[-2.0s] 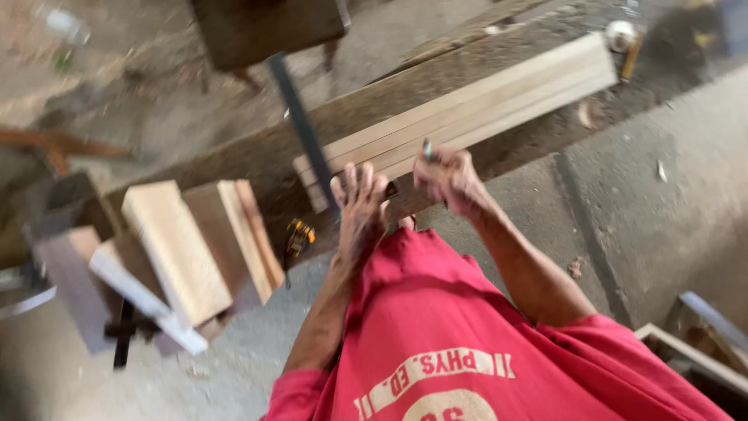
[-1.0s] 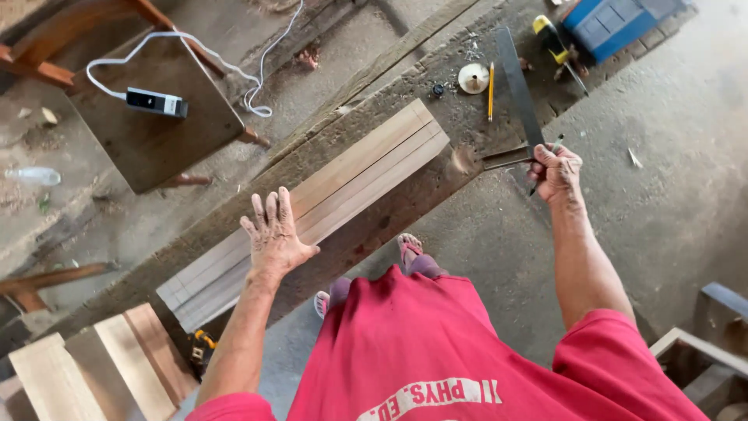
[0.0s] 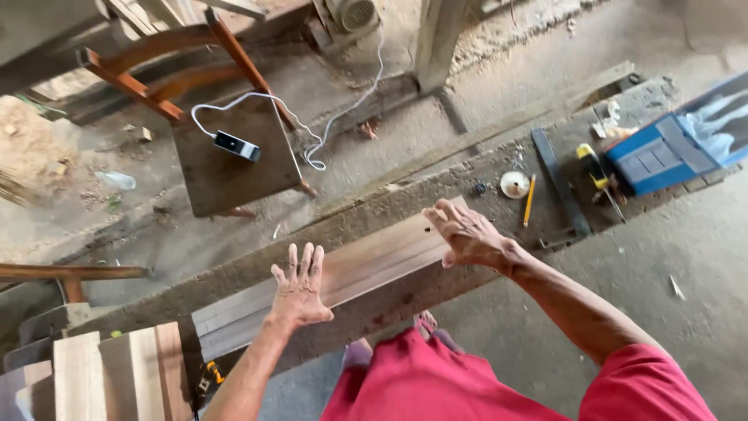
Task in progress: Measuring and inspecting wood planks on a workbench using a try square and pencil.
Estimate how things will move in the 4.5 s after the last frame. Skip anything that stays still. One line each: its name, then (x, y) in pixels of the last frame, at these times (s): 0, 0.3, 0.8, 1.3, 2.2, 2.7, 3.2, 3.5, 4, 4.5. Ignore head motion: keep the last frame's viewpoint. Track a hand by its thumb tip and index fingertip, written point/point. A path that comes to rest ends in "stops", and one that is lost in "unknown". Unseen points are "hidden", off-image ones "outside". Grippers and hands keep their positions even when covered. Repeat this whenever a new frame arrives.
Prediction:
metal try square: (563, 193) (563, 193) (563, 193) (563, 193) (563, 193) (563, 193) (563, 197) (577, 213) (593, 244) (547, 249)
green-capped pen: (436, 220) (431, 217) (428, 227) (436, 242) (451, 269) (577, 248) (582, 262) (601, 277) (575, 328) (555, 328)
pale wood plank with yellow streak: (331, 257) (332, 251) (327, 257) (327, 246) (334, 279) (338, 276) (350, 271) (356, 274) stops
pale wood plank with wavy grain: (337, 271) (338, 266) (333, 273) (334, 261) (365, 301) (369, 307) (359, 309) hidden hidden hidden
stack of reddish-brown wood planks: (344, 289) (345, 283) (342, 289) (343, 278) (376, 309) (376, 312) (363, 315) stops
left hand: (328, 317)/(316, 249) (327, 310)/(314, 248) (316, 308)/(308, 253) (310, 294)/(302, 239) (328, 322)/(324, 301) (357, 334)/(327, 303) (416, 325)/(403, 292) (415, 313)/(390, 252) (452, 296)/(443, 265) (382, 315)/(364, 243)
right hand: (447, 263)/(428, 209) (451, 260)/(426, 199) (455, 265)/(419, 205) (448, 229)/(424, 203) (449, 286)/(447, 247) (556, 234)/(575, 241) (569, 244)/(575, 245) (596, 256)/(600, 260) (576, 308)/(583, 314) (547, 313)/(555, 316)

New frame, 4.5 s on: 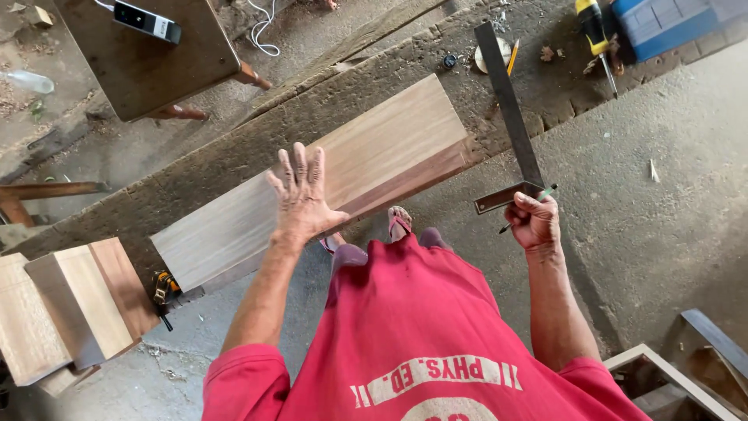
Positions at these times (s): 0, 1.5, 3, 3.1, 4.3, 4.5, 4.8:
metal try square: (515, 123) (562, 149) (541, 30) (536, 33) (508, 44) stops
green-capped pen: (528, 209) (560, 236) hidden (572, 126) outside outside outside
pale wood plank with yellow streak: (316, 184) (295, 115) (294, 139) (291, 140) (283, 115) (269, 102) (279, 107)
left hand: (349, 222)/(316, 148) (293, 71)/(275, 105) (165, 213)/(175, 224) (168, 214)/(177, 223) (152, 195)/(148, 203) (131, 198)/(128, 206) (127, 205)/(128, 207)
right hand: (520, 195)/(529, 197) (555, 219)/(562, 222) (565, 103)/(571, 101) (565, 97)/(574, 96) (418, 14)/outside outside outside

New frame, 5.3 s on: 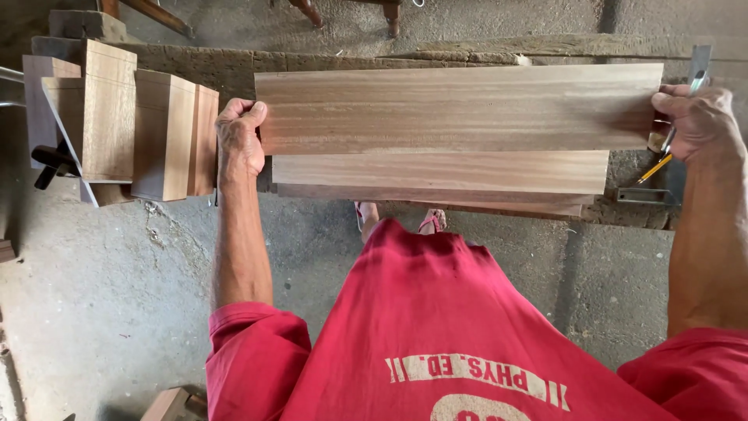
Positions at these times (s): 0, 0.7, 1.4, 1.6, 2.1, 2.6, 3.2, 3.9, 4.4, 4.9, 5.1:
green-capped pen: (684, 108) (675, 156) (615, 255) (616, 258) (610, 255) (611, 252) (612, 253) (612, 252) (613, 251) (609, 247) (605, 246)
pale wood plank with yellow streak: (456, 109) (467, 119) (455, 188) (457, 190) (457, 187) (475, 184) (479, 185) (453, 180) (452, 178) (468, 178) (466, 178)
left hand: (261, 103)/(259, 107) (233, 106)/(236, 101) (294, 205)/(284, 194) (295, 208)/(285, 195) (290, 207)/(278, 195) (292, 203)/(280, 190) (292, 201)/(278, 190) (476, 188)/(460, 155) (534, 265)/(556, 242) (379, 204)/(398, 175) (377, 199)/(397, 174)
right hand: (653, 97)/(657, 90) (686, 106)/(667, 107) (620, 229)/(623, 213) (620, 230)/(624, 212) (619, 228)/(622, 212) (620, 226)/(621, 212) (620, 227)/(623, 213) (619, 226)/(621, 211) (618, 225)/(617, 208) (617, 221)/(618, 206) (613, 219)/(614, 204)

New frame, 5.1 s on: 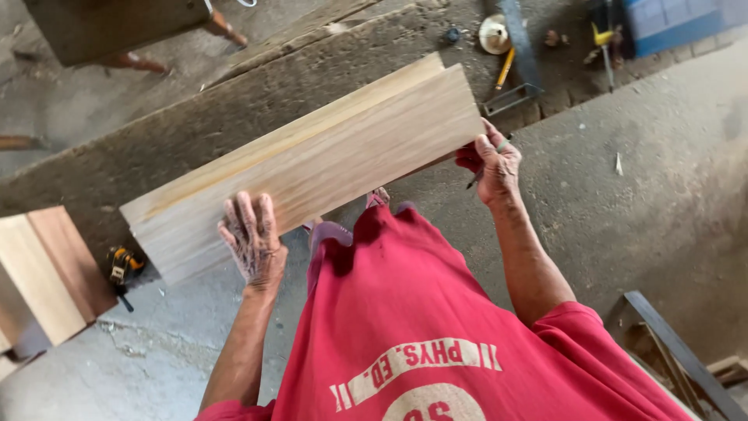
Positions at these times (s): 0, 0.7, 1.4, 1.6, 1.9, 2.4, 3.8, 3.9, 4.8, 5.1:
green-capped pen: (490, 161) (500, 187) (476, 268) (472, 262) (501, 198) (494, 105) (488, 82) (488, 100) (518, 145) (524, 127)
pale wood plank with yellow streak: (310, 172) (291, 123) (247, 104) (256, 109) (244, 108) stops
pale wood plank with wavy grain: (286, 133) (286, 133) (286, 133) (286, 133) (286, 133) (309, 165) (273, 151) (275, 162) (304, 192) (307, 188)
left hand: (266, 226)/(264, 196) (245, 159)/(189, 164) (208, 111)/(181, 124) (232, 113)/(205, 127) (188, 130)/(177, 120) (192, 250)/(189, 249) (106, 207)/(120, 203) (95, 230)/(113, 221) (129, 272)/(153, 262) (125, 259)/(152, 256)
right hand: (481, 134)/(479, 119) (501, 159)/(490, 156) (475, 242)/(469, 241) (466, 237)/(461, 237) (495, 171)/(488, 172) (475, 109)/(468, 103) (473, 51)/(472, 67) (492, 60)/(480, 71) (510, 108)/(497, 112) (507, 90)/(501, 104)

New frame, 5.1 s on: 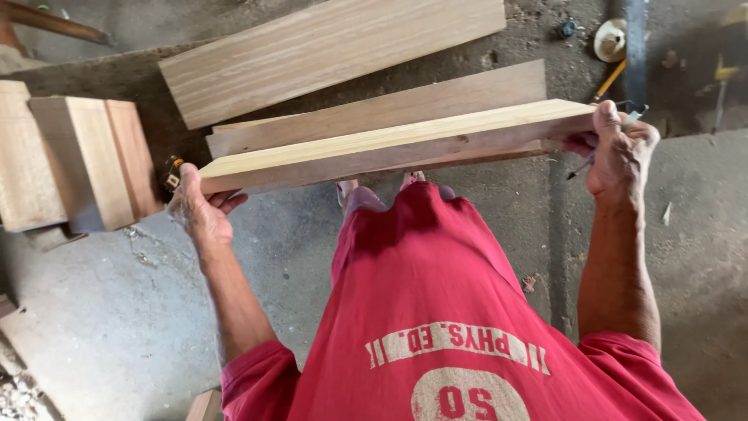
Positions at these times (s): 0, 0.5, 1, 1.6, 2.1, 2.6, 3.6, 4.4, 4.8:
green-capped pen: (608, 143) (570, 173) (569, 172) (560, 170) (562, 177) (558, 171) (467, 191) (457, 184) (449, 186)
pale wood plank with wavy grain: (397, 143) (385, 151) (394, 146) (388, 143) (393, 143) (401, 137) (388, 150) (379, 149) (368, 147)
left hand: (178, 167)/(199, 172) (236, 204)/(241, 195) (228, 196)/(242, 188) (221, 192)/(236, 184) (223, 189)/(234, 183) (255, 177)/(219, 168) (387, 197)/(392, 120) (385, 198)/(388, 123) (379, 194)/(383, 117)
right hand: (605, 101)/(592, 114) (559, 150)/(554, 132) (561, 149)/(559, 131) (569, 141)/(559, 133) (571, 148)/(558, 141) (573, 140)/(559, 143) (447, 190)/(446, 195) (461, 199)/(451, 192) (446, 193)/(446, 195)

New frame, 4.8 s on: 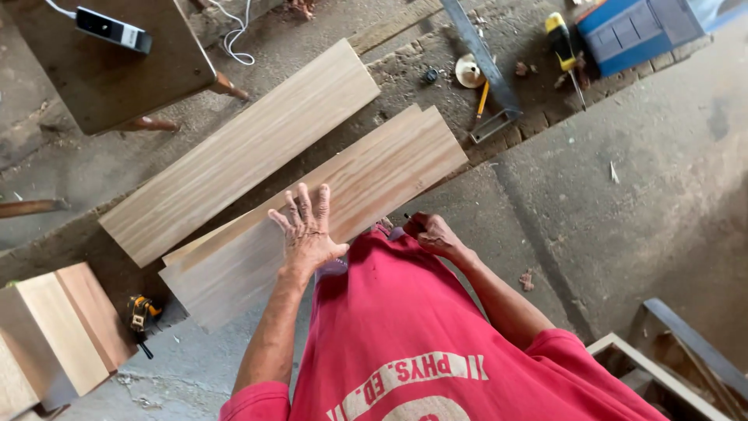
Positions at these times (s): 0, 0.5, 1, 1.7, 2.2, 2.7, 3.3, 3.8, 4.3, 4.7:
metal try square: (484, 61) (484, 61) (484, 61) (484, 61) (484, 61) (484, 61) (484, 61) (504, 85) (517, 108) (410, 123)
green-capped pen: (411, 220) (431, 219) (490, 178) (482, 143) (469, 138) (457, 197) (503, 167) (517, 164) (531, 162) (448, 181)
pale wood plank with wavy grain: (321, 214) (333, 214) (327, 209) (323, 206) (324, 208) (268, 137) (273, 213) (293, 199) (298, 198) (318, 192)
left hand: (347, 251)/(324, 186) (349, 251)/(327, 186) (190, 255)/(157, 262) (199, 307)/(218, 291) (287, 261)/(297, 252) (187, 153)/(213, 154) (306, 152)/(292, 171) (312, 179)/(294, 162) (381, 189)/(347, 146) (416, 210)/(390, 157)
right hand: (411, 228)/(412, 229) (424, 226)/(423, 227) (476, 174)/(472, 188) (460, 130)/(461, 132) (447, 124)/(447, 125) (446, 202)/(441, 199) (488, 165)/(487, 182) (495, 107)/(523, 103) (522, 143)/(524, 137) (431, 184)/(432, 180)

